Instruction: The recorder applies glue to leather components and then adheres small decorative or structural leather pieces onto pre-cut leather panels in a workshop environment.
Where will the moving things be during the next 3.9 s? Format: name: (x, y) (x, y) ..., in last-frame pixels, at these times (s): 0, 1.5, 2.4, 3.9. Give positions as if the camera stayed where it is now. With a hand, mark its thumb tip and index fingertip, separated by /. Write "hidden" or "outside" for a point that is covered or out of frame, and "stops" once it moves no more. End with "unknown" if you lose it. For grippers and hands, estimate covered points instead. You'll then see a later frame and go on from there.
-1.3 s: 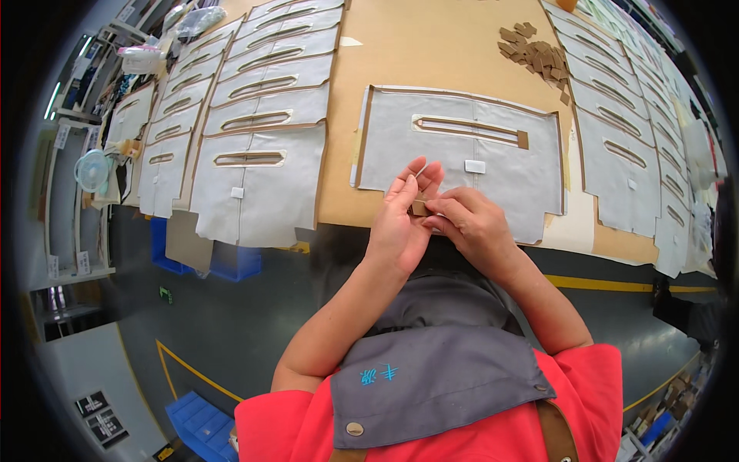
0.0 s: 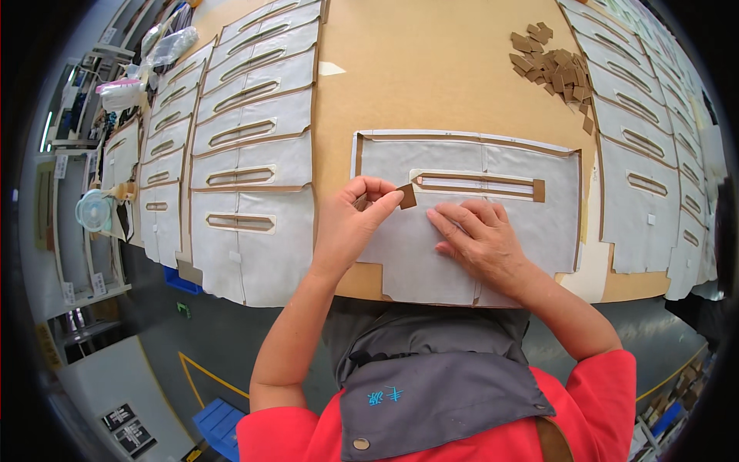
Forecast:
small brown leather tab: (406, 196) (409, 184) (412, 182) (414, 178)
left hand: (397, 195)/(393, 193) (401, 177)/(396, 179) (402, 177)/(397, 179) (417, 207)/(418, 173)
right hand: (445, 249)/(438, 216) (442, 255)/(437, 219) (423, 250)/(422, 195) unknown

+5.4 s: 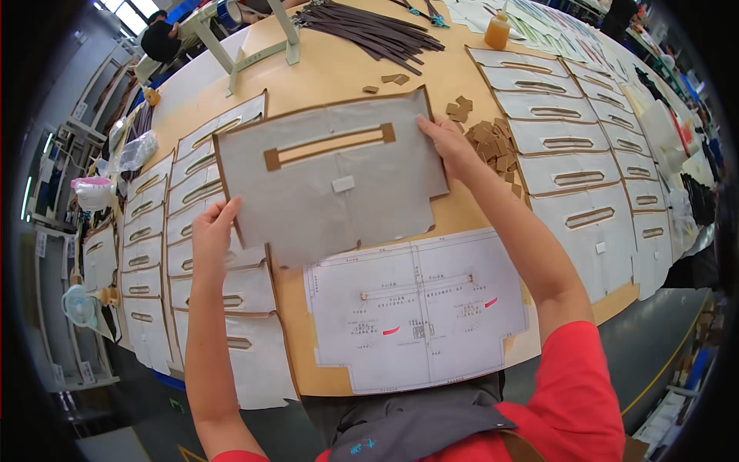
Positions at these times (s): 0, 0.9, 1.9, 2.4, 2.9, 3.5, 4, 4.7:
grey slotted leather panel: (333, 177) (351, 168) stops
grey slotted leather panel: (590, 240) (590, 240) (521, 277) (417, 299) (428, 299) (418, 308) (423, 309) (417, 311)
small brown leather tab: (273, 159) (299, 150) stops
left hand: (237, 199)/(242, 207) (259, 172)/(245, 168) (484, 316)/(481, 309) (316, 307)/(303, 299) (344, 307)/(348, 296) (336, 313)/(347, 299) stops
right hand: (417, 119)/(409, 124) (493, 123)/(498, 121) (595, 257)/(598, 241) (497, 234)/(495, 221) (509, 235)/(511, 214) (502, 239)/(507, 214) (504, 240)/(508, 214) (493, 291)/(490, 278)

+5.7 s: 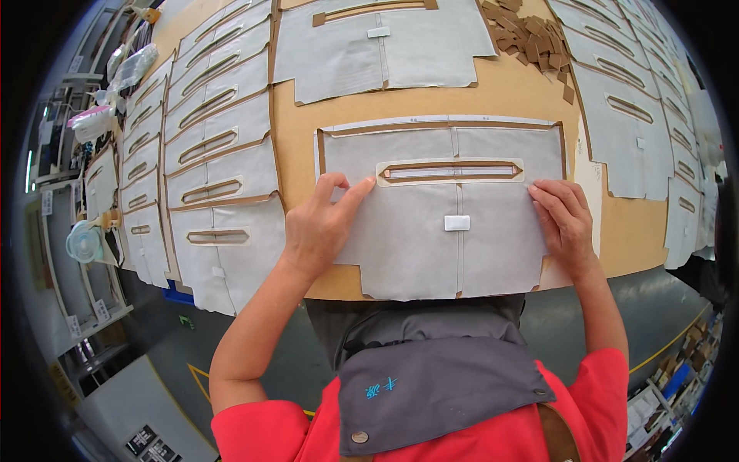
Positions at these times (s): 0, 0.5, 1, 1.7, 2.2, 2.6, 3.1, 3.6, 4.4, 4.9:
small brown leather tab: hidden hidden hidden (497, 230) (572, 186) (535, 175) (519, 172) stops
left hand: (343, 201)/(369, 181) (346, 191)/(348, 169) (434, 208)/(458, 186) (461, 217)/(468, 205) (504, 234)/(513, 217) (489, 223)/(509, 203) stops
right hand: (539, 203)/(536, 189) (541, 202)/(540, 191) (449, 261)/(453, 236) (508, 222)/(500, 209) (572, 182)/(569, 174) (542, 165)/(542, 169) (524, 162)/(530, 171) stops

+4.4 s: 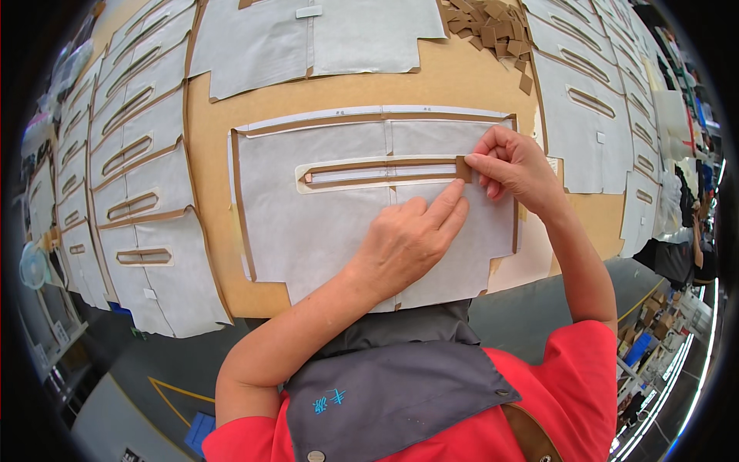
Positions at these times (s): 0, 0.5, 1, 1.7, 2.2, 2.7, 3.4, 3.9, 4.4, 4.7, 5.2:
small brown leather tab: hidden hidden hidden hidden (364, 246) (360, 247) (281, 207) (306, 183) stops
left hand: (435, 227)/(455, 203) (435, 225)/(455, 201) (431, 185)/(443, 167) (461, 134)/(446, 122) (353, 202)/(394, 186) (342, 208)/(384, 192) (269, 213)/(267, 208) (292, 185)/(289, 184) (294, 179)/(288, 180) stops
right hand: (471, 157)/(480, 161) (470, 155)/(480, 161) (479, 171)/(488, 158) (468, 210)/(466, 181) (384, 262)/(375, 245) (385, 254)/(374, 245) (346, 229)/(341, 208) (355, 229)/(337, 202) stops

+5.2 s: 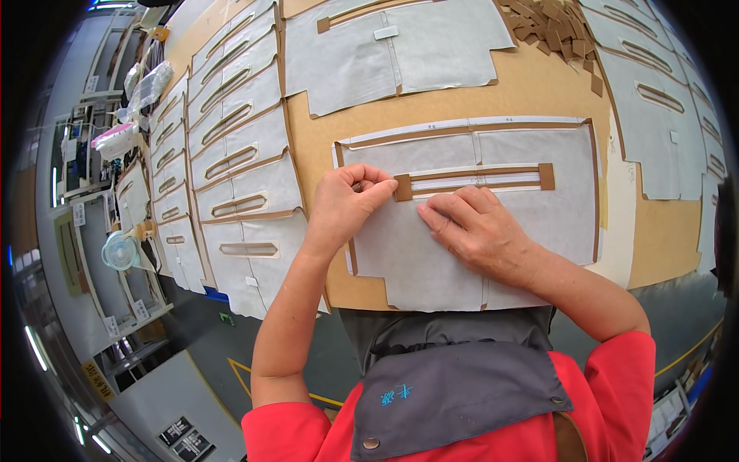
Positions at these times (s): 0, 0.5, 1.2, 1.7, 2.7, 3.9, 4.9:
grey slotted leather panel: (472, 215) (472, 215) (472, 215) (472, 215) (472, 215) (478, 212) (496, 226)
small brown leather tab: (546, 177) (546, 177) (546, 177) (546, 177) (546, 177) (547, 176) (597, 188)
left hand: (392, 184)/(386, 186) (392, 181)/(386, 183) (393, 178)/(381, 176) (407, 203)/(396, 176) (414, 211)/(405, 175) (407, 203)/(400, 172) (340, 191)/(326, 170)
right hand: (449, 234)/(433, 208) (431, 247)/(415, 203) (427, 238)/(418, 199) (515, 208)/(512, 170) (546, 212)/(548, 172) (574, 150)/(586, 125) (642, 198)/(635, 184)

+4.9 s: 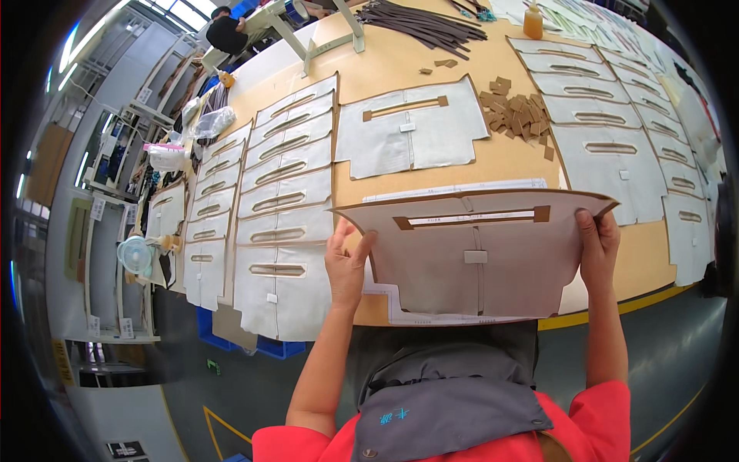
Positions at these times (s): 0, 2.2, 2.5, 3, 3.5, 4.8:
grey slotted leather panel: (473, 252) (408, 129) stops
grey slotted leather panel: (611, 170) (575, 237) (551, 252) (482, 251) (461, 257) (461, 256)
small brown leather tab: (542, 214) (442, 100) stops
small brown leather tab: (402, 223) (366, 116) stops
left hand: (365, 231)/(357, 217) (470, 225)/(490, 228) (485, 240)/(484, 235) (389, 242)/(393, 242) (387, 247)/(388, 234) (387, 255)/(403, 237)
right hand: (578, 212)/(574, 206) (535, 261)/(542, 246) (613, 234)/(632, 225) (589, 234)/(589, 239) (556, 235)/(560, 229) (551, 226)/(561, 208)

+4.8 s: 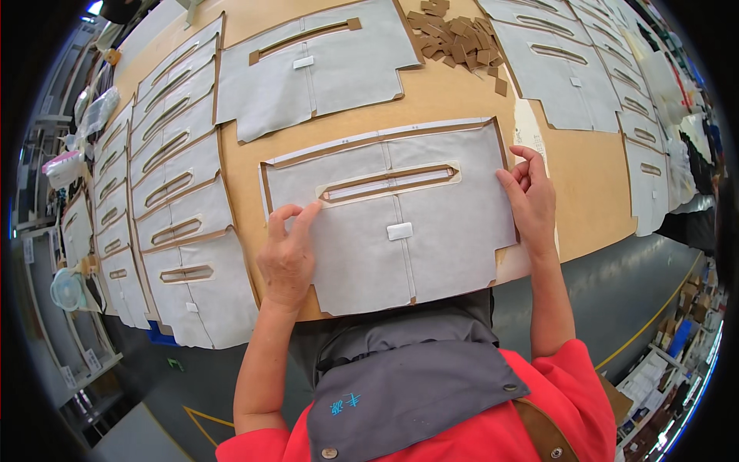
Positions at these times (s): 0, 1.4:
right hand: (502, 174)/(513, 152) (491, 193)/(472, 175)

